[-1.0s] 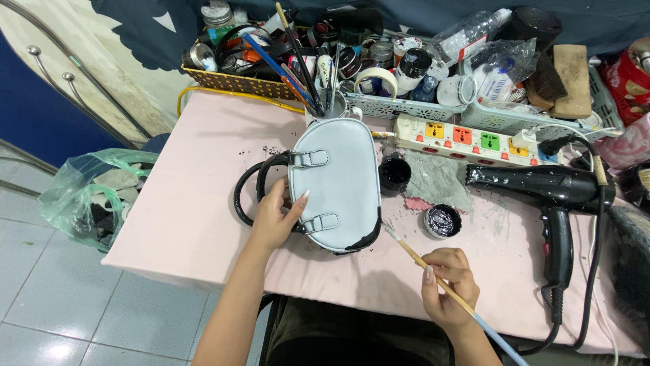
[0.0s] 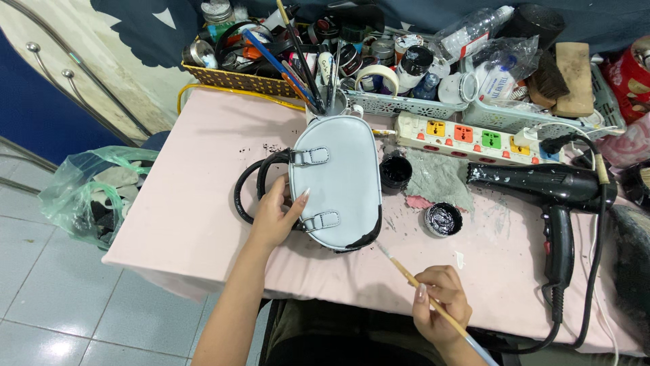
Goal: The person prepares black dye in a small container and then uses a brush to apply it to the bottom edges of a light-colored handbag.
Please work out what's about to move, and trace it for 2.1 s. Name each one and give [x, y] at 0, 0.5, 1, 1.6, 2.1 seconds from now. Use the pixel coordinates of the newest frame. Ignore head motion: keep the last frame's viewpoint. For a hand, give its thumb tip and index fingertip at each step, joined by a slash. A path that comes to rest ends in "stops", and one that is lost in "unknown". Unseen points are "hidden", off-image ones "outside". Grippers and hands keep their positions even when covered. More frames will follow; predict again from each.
long paintbrush with wooden and blue handle: [448, 317] [449, 308] [457, 303] [458, 310] [541, 304]
right hand: [417, 279]/[433, 286] [410, 280]/[420, 284] [418, 277]/[429, 281] [427, 276]/[441, 280] [500, 264]/[515, 270]

